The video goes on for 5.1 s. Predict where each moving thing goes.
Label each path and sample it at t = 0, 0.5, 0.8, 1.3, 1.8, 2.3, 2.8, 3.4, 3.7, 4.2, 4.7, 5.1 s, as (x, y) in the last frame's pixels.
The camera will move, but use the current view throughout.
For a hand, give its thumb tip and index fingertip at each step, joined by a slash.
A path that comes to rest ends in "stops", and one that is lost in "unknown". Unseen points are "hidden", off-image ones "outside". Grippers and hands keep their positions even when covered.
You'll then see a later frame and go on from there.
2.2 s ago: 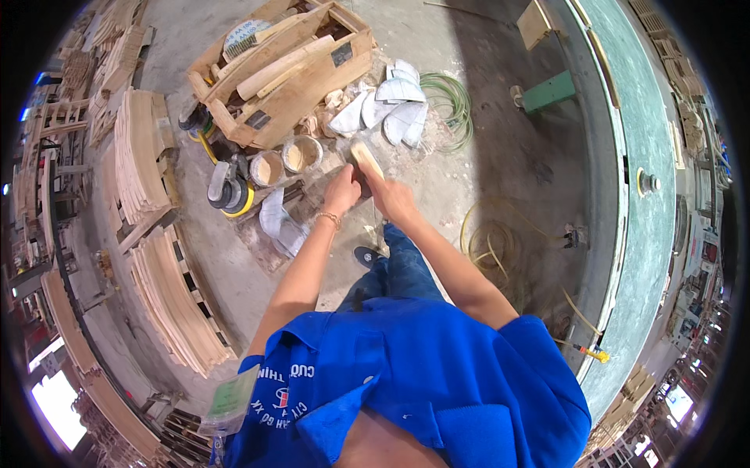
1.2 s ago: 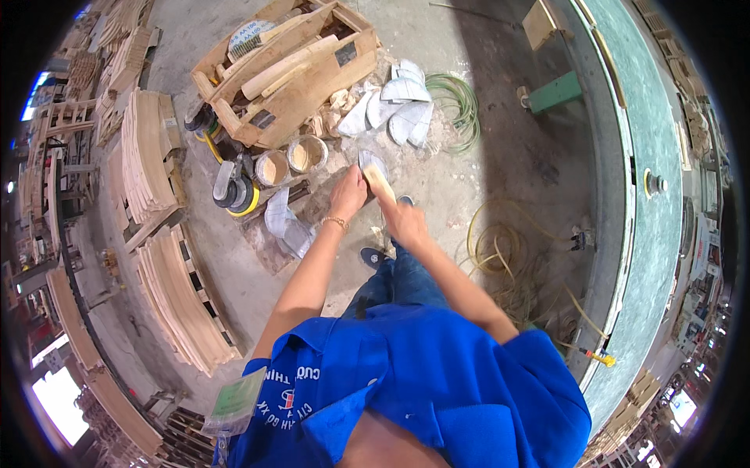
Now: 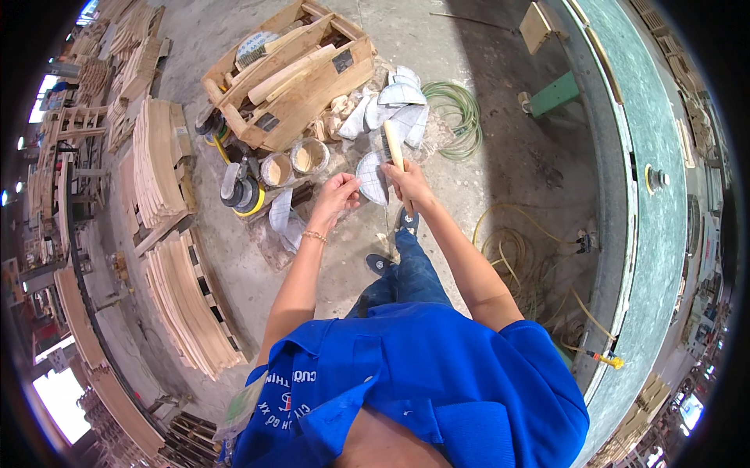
wooden-handled wire brush: (396, 157) (369, 162) (371, 162) (404, 176) (370, 118) (409, 145) (357, 123) (416, 171) (432, 178) (381, 181) (375, 188) (377, 173)
half-round gray sandpaper piece: (373, 178) (353, 152) (348, 152) (286, 198) (272, 211) (272, 211) hidden hidden hidden hidden hidden hidden
half-round gray sandpaper piece: (354, 119) (354, 119) (354, 119) (354, 119) (355, 126) (362, 159) (296, 208) stops
half-round gray sandpaper piece: (377, 113) (377, 113) (377, 113) (377, 113) (377, 113) (377, 113) (376, 128) (375, 142) (381, 135) (358, 162) stops
left hand: (359, 178)/(357, 183) (358, 180)/(355, 180) (360, 180)/(357, 181) (295, 208)/(291, 212) (313, 192)/(310, 193) (338, 168)/(342, 168) (280, 201)/(272, 191) (369, 169)/(361, 155) (387, 154)/(379, 138) (358, 178)/(355, 183) stops
right hand: (381, 165)/(384, 167) (373, 184)/(364, 158) (379, 183)/(368, 157) (403, 196)/(416, 163) (374, 134)/(385, 124) (392, 151)/(398, 159) (374, 137)/(372, 117) (409, 187)/(417, 182) (423, 189)/(432, 184) (385, 206)/(382, 180) (382, 208)/(372, 182) (386, 198)/(375, 173)

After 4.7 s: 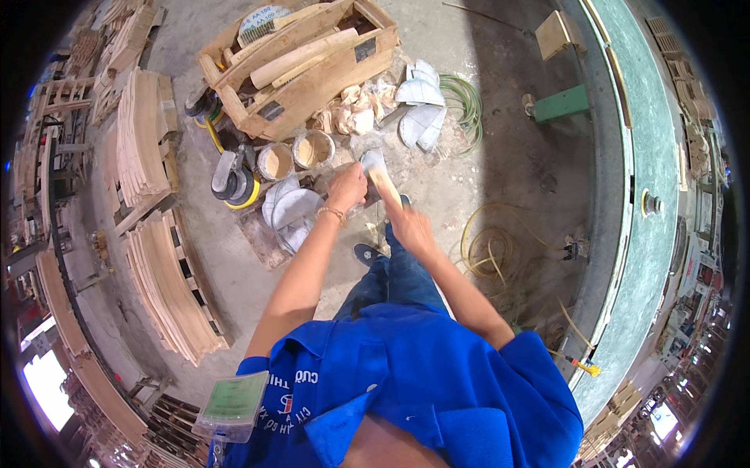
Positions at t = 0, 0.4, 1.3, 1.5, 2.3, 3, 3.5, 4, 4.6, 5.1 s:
wooden-handled wire brush: (384, 187) (387, 171) (380, 189) (378, 172) (380, 174) (382, 156) (385, 198) (388, 163) (392, 210) (434, 188)
half-round gray sandpaper piece: (373, 164) (368, 164) (367, 169) (364, 171) (379, 165) (371, 158) (371, 169) (358, 164) (367, 175) (393, 203)
left hand: (364, 178)/(360, 180) (368, 177)/(365, 180) (360, 177)/(360, 176) (362, 176)/(364, 175) (366, 176)/(363, 177) (365, 172)/(360, 171) (362, 180)/(359, 179) (370, 176)/(365, 173) (369, 179)/(363, 176) (385, 193)/(380, 200)
right hand: (389, 209)/(383, 181) (394, 198)/(386, 171) (381, 207)/(375, 182) (384, 190)/(373, 162) (385, 200)/(376, 175) (385, 183)/(378, 156) (385, 216)/(378, 192) (392, 185)/(385, 161) (395, 231)/(391, 207) (422, 191)/(417, 195)

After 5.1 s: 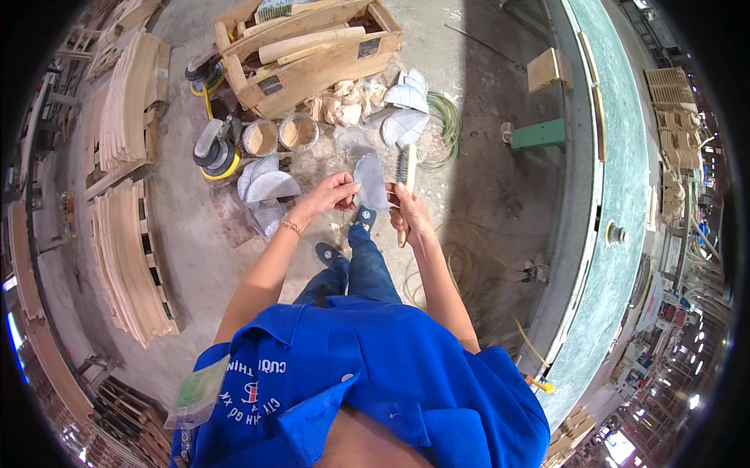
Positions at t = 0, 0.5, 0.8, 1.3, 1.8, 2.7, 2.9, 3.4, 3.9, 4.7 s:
wooden-handled wire brush: (407, 185) (385, 170) (382, 169) (385, 157) (395, 165) (365, 157) (366, 174) (355, 150) (363, 195) (369, 193)
half-round gray sandpaper piece: (370, 181) (341, 169) (351, 175) (348, 190) (356, 157) (352, 165) (352, 163) (346, 157) (354, 162) (352, 161)
left hand: (359, 184)/(352, 190) (337, 173)/(343, 172) (346, 175)/(349, 174) (352, 176)/(352, 175) (352, 163)/(347, 168) (346, 167)/(342, 168) stops
right hand: (395, 186)/(388, 190) (369, 172)/(363, 177) (364, 177)/(367, 180) (366, 168)/(372, 167) (378, 165)/(381, 170) (365, 174)/(362, 148) (366, 193)/(362, 168) (355, 171)/(353, 146) (364, 212)/(360, 190) (368, 205)/(364, 180)

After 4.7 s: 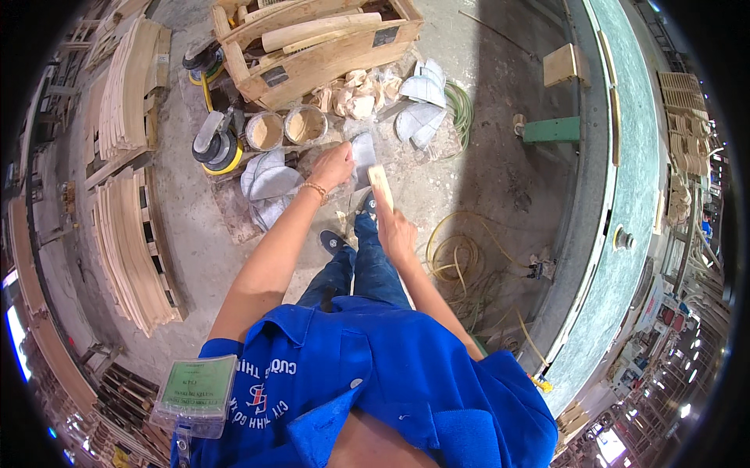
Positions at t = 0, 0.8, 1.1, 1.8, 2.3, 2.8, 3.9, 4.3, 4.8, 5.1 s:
wooden-handled wire brush: (381, 191) (453, 138) (441, 139) (463, 181) (418, 156) (365, 150) (376, 160) (372, 152) (383, 190) (380, 168)
half-round gray sandpaper piece: (363, 154) (328, 165) (332, 151) (330, 156) stops
half-round gray sandpaper piece: (412, 122) (412, 122) (418, 144) (446, 174) (381, 157) hidden hidden hidden (365, 169) (367, 163)
half-round gray sandpaper piece: (428, 130) (428, 130) (404, 130) (405, 138) (394, 139) stops
left hand: (354, 162)/(347, 162) (326, 167)/(315, 161) (355, 173)/(346, 170) (392, 140)/(391, 129) (374, 156)/(367, 162) (351, 157)/(352, 160) (350, 160)/(345, 160) (357, 162)/(356, 165) stops
right hand: (378, 203)/(376, 177) (435, 140)/(442, 149) (423, 139)/(426, 149) (445, 174)/(448, 183) (410, 166)/(425, 149) (364, 177)/(366, 150) (374, 190)/(372, 158) (374, 185)/(367, 158) (388, 209)/(377, 179) (387, 197)/(377, 168)

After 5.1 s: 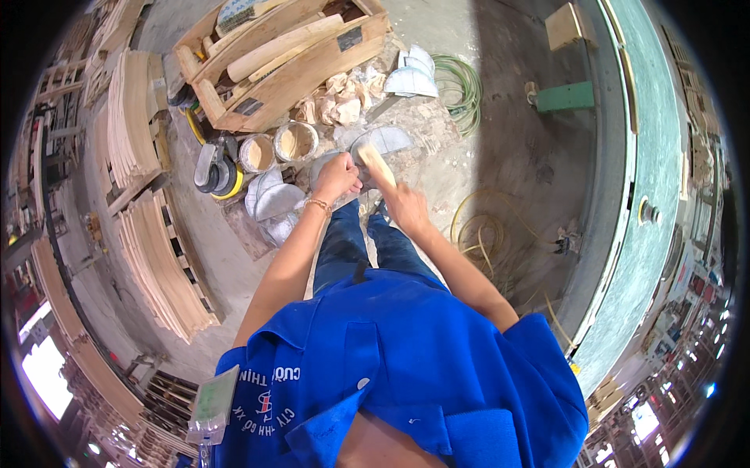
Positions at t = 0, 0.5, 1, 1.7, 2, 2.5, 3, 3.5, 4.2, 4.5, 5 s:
wooden-handled wire brush: (379, 170) (397, 213) (415, 162) (398, 161) (384, 164) (388, 182) (370, 145) (386, 169) (383, 154) (373, 138) (385, 179)
half-round gray sandpaper piece: (363, 167) (371, 173) (393, 176) (378, 161) (369, 162) (368, 152) (363, 156) (370, 159) (369, 157) (364, 154) (369, 174)
left hand: (356, 169)/(353, 172) (357, 166)/(354, 170) (376, 173)/(369, 165) (361, 161)/(356, 162) stops
right hand: (391, 197)/(375, 171) (404, 228)/(397, 202) (403, 168)/(405, 176) (405, 190)/(396, 160) (392, 193)/(378, 165) (394, 197)/(378, 174) (378, 174)/(367, 148) (397, 195)/(382, 166) (392, 185)/(380, 157) (383, 168)/(371, 141) (392, 197)/(380, 174)

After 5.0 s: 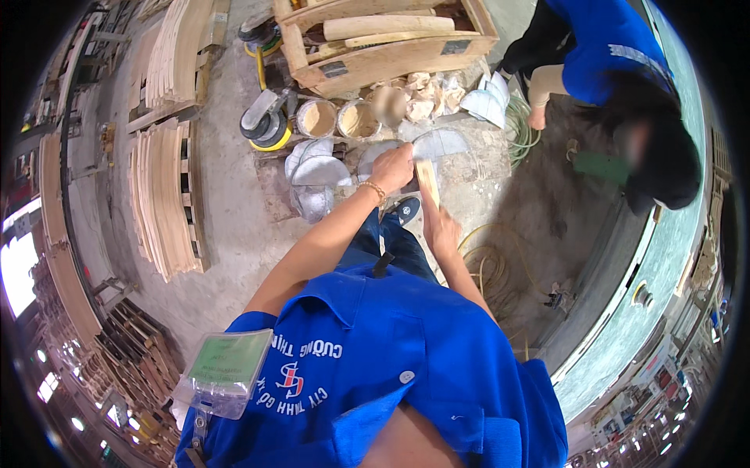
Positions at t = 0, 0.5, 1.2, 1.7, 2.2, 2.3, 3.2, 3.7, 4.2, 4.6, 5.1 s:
wooden-handled wire brush: (428, 186) (460, 195) (516, 216) (511, 263) (485, 305) (491, 306) (508, 318) (556, 267) (497, 195) (502, 189) (484, 184)
black and yellow orbital sander: (267, 122) (267, 122) (363, 85) (478, 65) (626, 226) (639, 249) (671, 239) stops
half-round gray sandpaper piece: (414, 175) (379, 168) (379, 168) (379, 168) (379, 168) (379, 168) (379, 168) (379, 168) (379, 168) (379, 168) (390, 163)
left hand: (409, 161)/(406, 158) (317, 131)/(300, 125) (224, 108)/(187, 97) (445, 53)/outside (613, 215)/(644, 210) (631, 243)/(652, 237) (665, 240)/(675, 230) (499, 214)/(494, 211) (426, 142)/(422, 129) (372, 164)/(361, 156) (375, 158)/(370, 158)
right hand: (428, 205)/(425, 179) (455, 219)/(458, 196) (495, 229)/(527, 220) (495, 266)/(510, 267) (477, 305)/(483, 307) (486, 307)/(489, 307) (503, 320)/(503, 321) (550, 273)/(561, 265) (492, 217)/(510, 192) (493, 212)/(513, 185) (474, 195)/(480, 183)

